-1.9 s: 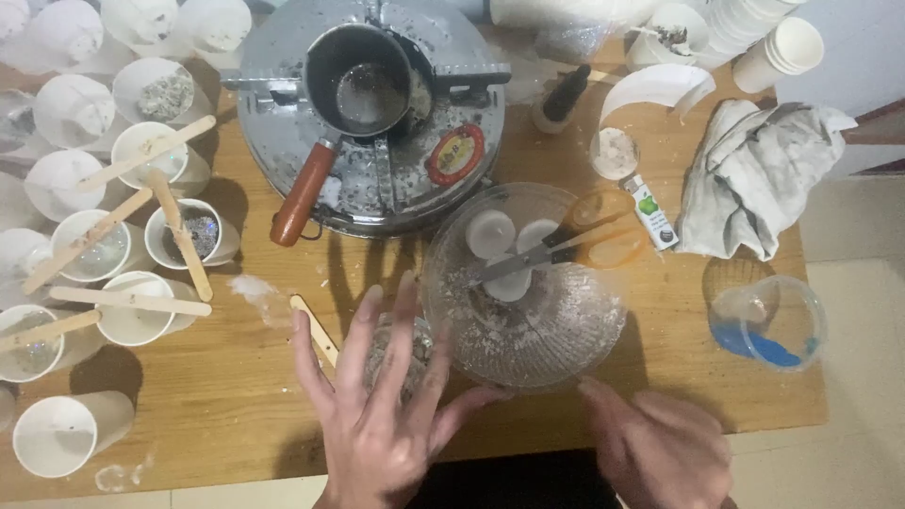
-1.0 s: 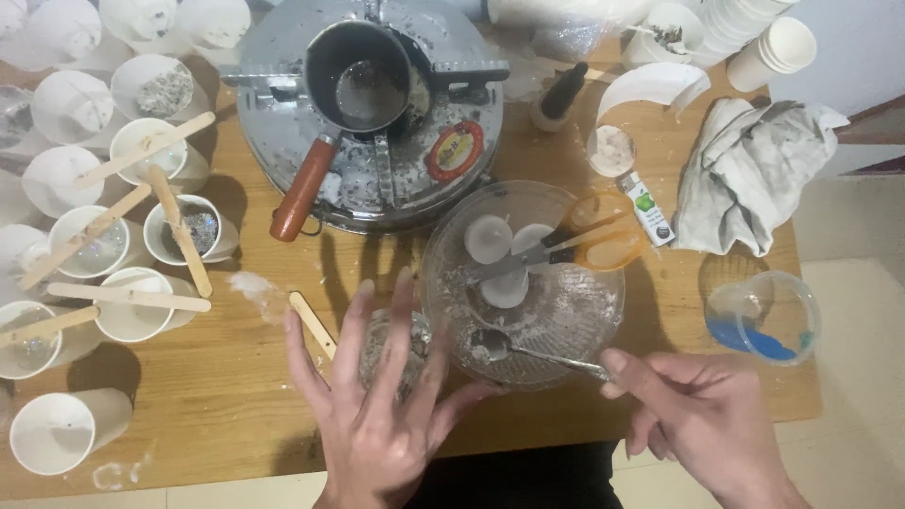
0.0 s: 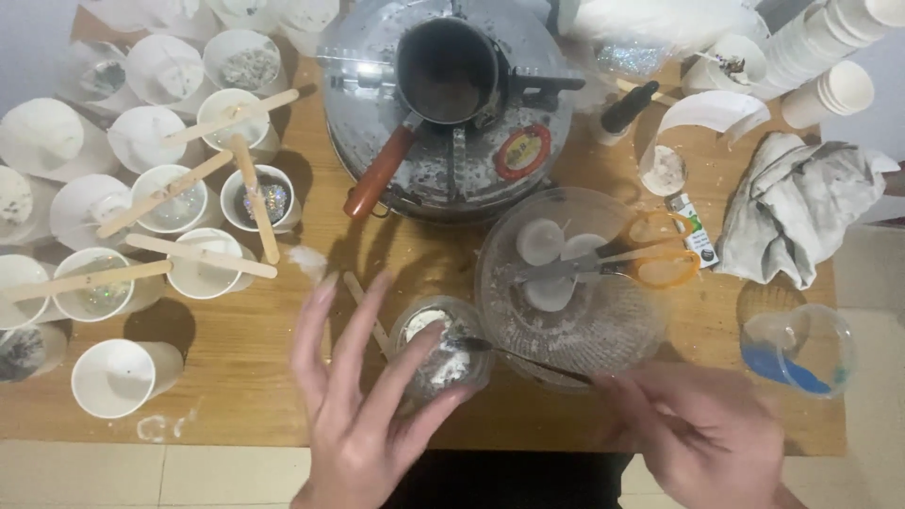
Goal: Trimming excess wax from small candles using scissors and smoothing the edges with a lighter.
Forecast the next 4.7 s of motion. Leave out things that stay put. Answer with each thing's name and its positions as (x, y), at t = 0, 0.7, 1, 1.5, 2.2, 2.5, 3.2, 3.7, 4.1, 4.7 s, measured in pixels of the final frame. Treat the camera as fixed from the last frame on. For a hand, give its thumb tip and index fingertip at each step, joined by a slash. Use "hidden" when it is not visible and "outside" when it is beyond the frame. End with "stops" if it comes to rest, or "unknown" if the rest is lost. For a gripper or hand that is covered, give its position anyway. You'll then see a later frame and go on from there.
metal spoon: (520, 361) (536, 387) (598, 353) (672, 342) hidden hidden hidden (796, 201) (793, 205) (805, 201)
small clear cup of wax shavings: (440, 349) (440, 349) (440, 349) (440, 349) (441, 346) (436, 345) (811, 230) (799, 202) (791, 185) (780, 158)
orange-handled scissors: (611, 259) (611, 259) (611, 259) (611, 259) (611, 259) (611, 259) (611, 259) (611, 259) (611, 259) (640, 264)
left hand: (475, 386)/(436, 329) (483, 372)/(456, 366) (481, 371)/(457, 350) (470, 358)/(469, 324) (494, 399)/(395, 292) (482, 388)/(388, 278) (842, 279)/outside (778, 206)/(843, 77) (743, 253)/(851, 90) (614, 364)/(593, 326)
right hand: (599, 383)/(597, 408) (609, 414)/(623, 418) (696, 385)/(672, 421) (759, 379)/(731, 409) (560, 420)/(572, 450) (511, 382)/(543, 433) (787, 404)/(850, 404) (853, 425)/outside (741, 352)/(757, 348) (729, 268)/(719, 294)

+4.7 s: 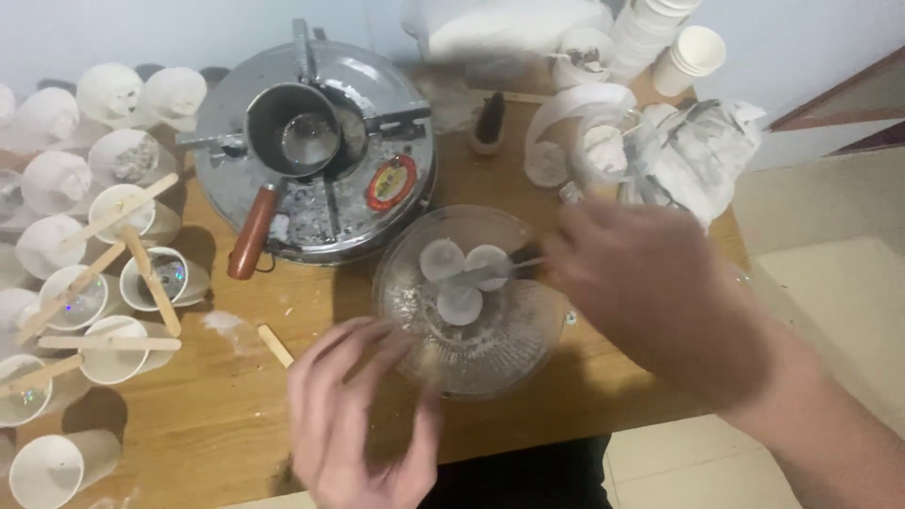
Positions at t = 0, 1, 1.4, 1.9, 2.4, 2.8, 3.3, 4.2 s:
orange-handled scissors: (520, 262) (629, 352) (593, 344) (580, 356) (584, 356) (600, 351) (595, 374) (570, 369)
small white candle: (488, 267) (488, 267) (455, 286) (456, 287) (460, 290) (445, 279) (447, 285) (456, 310)
left hand: (436, 372)/(407, 342) (512, 300)/(478, 273) (477, 305)/(466, 250) (462, 304)/(468, 249) (477, 308)/(467, 253) (469, 278)/(448, 244) (478, 300)/(450, 240) (486, 307)/(446, 256)
right hand: (590, 250)/(581, 277) (639, 391)/(643, 358) (613, 374)/(629, 353) (615, 387)/(625, 359) (616, 388)/(629, 361) (638, 386)/(648, 357) (573, 416)/(618, 422) (543, 408)/(589, 404)

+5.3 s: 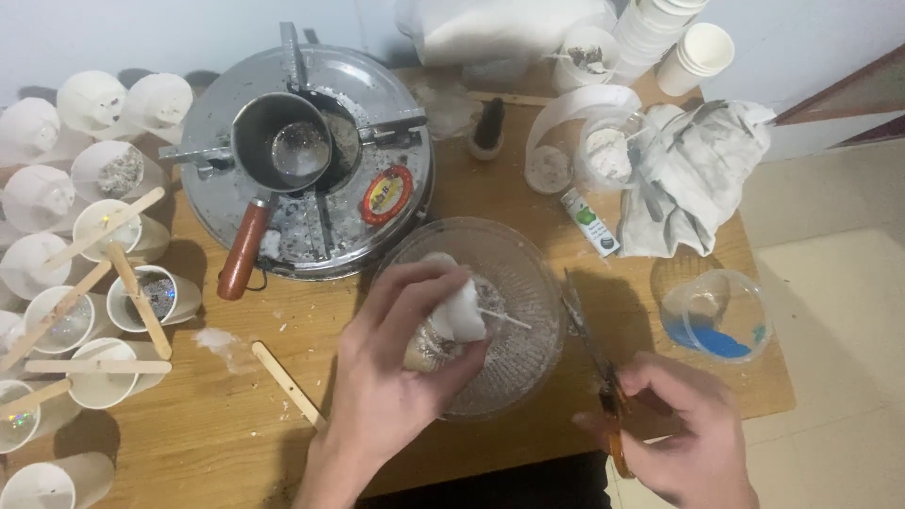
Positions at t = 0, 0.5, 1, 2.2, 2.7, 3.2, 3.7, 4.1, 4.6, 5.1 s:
orange-handled scissors: (608, 382) (597, 378) (595, 378) (525, 341) (515, 323) (534, 348) stops
small white candle: (457, 310) (452, 310) (457, 313) (432, 331) (392, 314) (431, 325) (436, 324) (439, 327) (474, 315) (491, 320)
white lighter with green print: (590, 223) (590, 223) (590, 223) (590, 223) (590, 223) (590, 223) (576, 209) (588, 234) (609, 313) (536, 324)
left hand: (490, 340)/(461, 282) (485, 326)/(446, 275) (491, 327)/(440, 269) (471, 345)/(423, 292) (434, 324)/(380, 280) (475, 344)/(420, 287) (476, 352)/(429, 285) (486, 349)/(440, 289) (515, 363)/(472, 275) (527, 385)/(478, 280)
right hand: (575, 418)/(619, 415) (569, 421)/(611, 419) (578, 417)/(618, 419) (531, 369)/(589, 382) (469, 327)/(500, 293) (574, 236)/(604, 263) (574, 234)/(586, 233) (575, 241)/(596, 239) (632, 299)/(609, 356) (532, 285)/(580, 351)

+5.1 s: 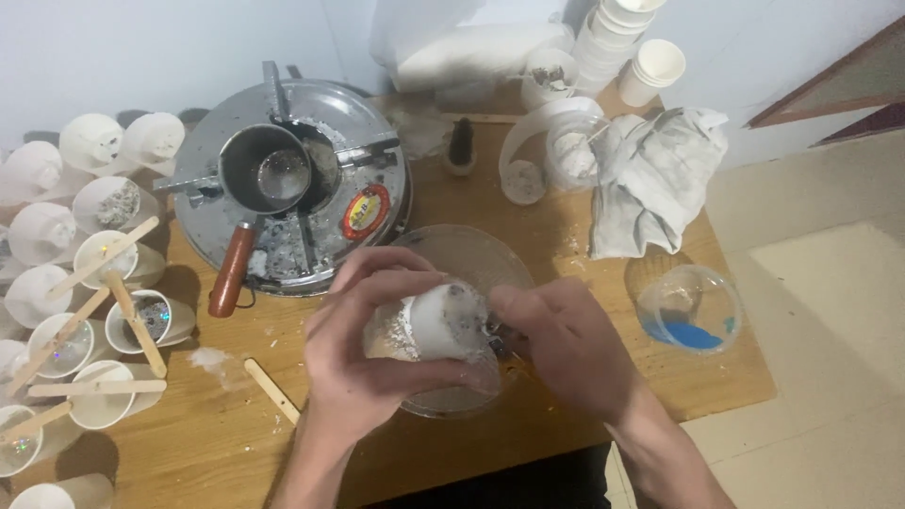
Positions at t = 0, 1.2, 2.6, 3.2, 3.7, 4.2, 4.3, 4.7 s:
small white candle: (448, 321) (441, 317) (435, 309) stops
white lighter with green print: (501, 325) (493, 319) (476, 313) (475, 313) (475, 316) (476, 313) (475, 313) (478, 305)
left hand: (485, 380)/(433, 284) (479, 371)/(432, 277) (469, 354)/(420, 271) (461, 355)/(415, 271) (460, 351)/(415, 271) (464, 350)/(414, 271) stops
right hand: (496, 290)/(544, 349) (482, 281)/(535, 340) (462, 282)/(527, 341) (462, 281)/(526, 336) (462, 285)/(528, 333) (462, 283)/(530, 338) (460, 282)/(528, 337) (462, 276)/(534, 326)

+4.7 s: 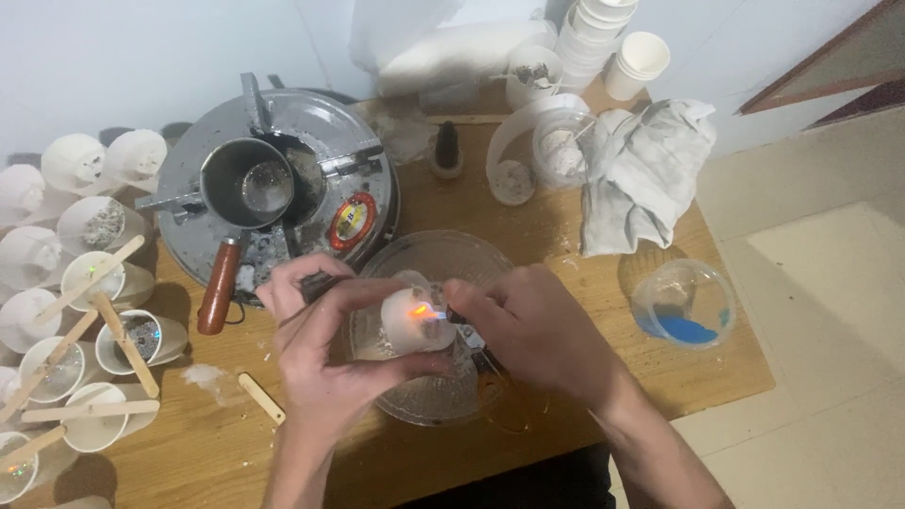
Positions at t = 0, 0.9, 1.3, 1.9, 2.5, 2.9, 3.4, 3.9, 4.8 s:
small white candle: (417, 321) (419, 319) (421, 320) (418, 320) (416, 319) (416, 321) (415, 323) (416, 345) (423, 358)
white lighter with green print: (457, 317) (459, 315) (459, 314) (457, 318) (456, 321) (455, 322) (456, 323) (459, 341) (465, 355)
left hand: (453, 364)/(400, 287) (454, 361)/(403, 285) (451, 361)/(408, 285) (453, 358)/(405, 287) (453, 354)/(401, 287) (452, 355)/(400, 289) (449, 359)/(401, 288) (447, 383)/(396, 314) (453, 401)/(400, 331)
right hand: (446, 284)/(520, 332) (450, 282)/(524, 330) (450, 281)/(519, 327) (446, 284)/(520, 335) (445, 286)/(525, 330) (445, 287)/(522, 333) (448, 289)/(522, 326) (449, 308)/(522, 341) (455, 322)/(534, 359)

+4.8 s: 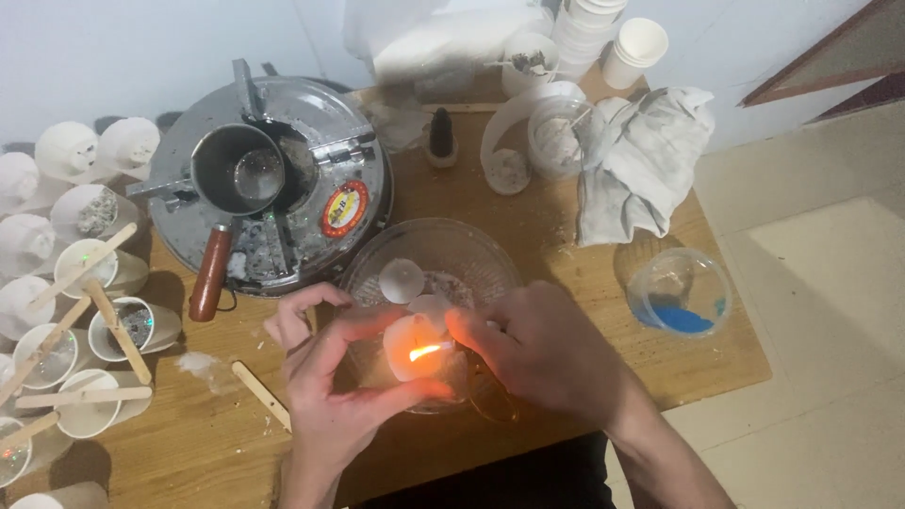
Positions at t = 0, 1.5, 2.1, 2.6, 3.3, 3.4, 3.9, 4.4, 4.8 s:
small white candle: (419, 348) (367, 330) (380, 327) (389, 330) (373, 316) (339, 293) (173, 141) (160, 130) (156, 130)
white lighter with green print: (461, 345) (529, 294) (535, 293) (533, 291) (509, 262) (484, 244) (248, 119) (207, 120) (203, 123)
left hand: (448, 390)/(396, 321) (408, 368)/(356, 297) (412, 368)/(363, 296) (421, 374)/(375, 303) (409, 360)/(354, 275) (386, 340)/(312, 257) (219, 191)/(153, 117) (209, 169)/(137, 113) (211, 173)/(137, 115)
right hand: (451, 312)/(530, 349) (541, 243)/(553, 320) (548, 238)/(556, 317) (543, 240)/(556, 322) (518, 221)/(547, 297) (484, 205)/(533, 281) (237, 90)/(301, 136) (202, 99)/(261, 98) (205, 97)/(251, 93)

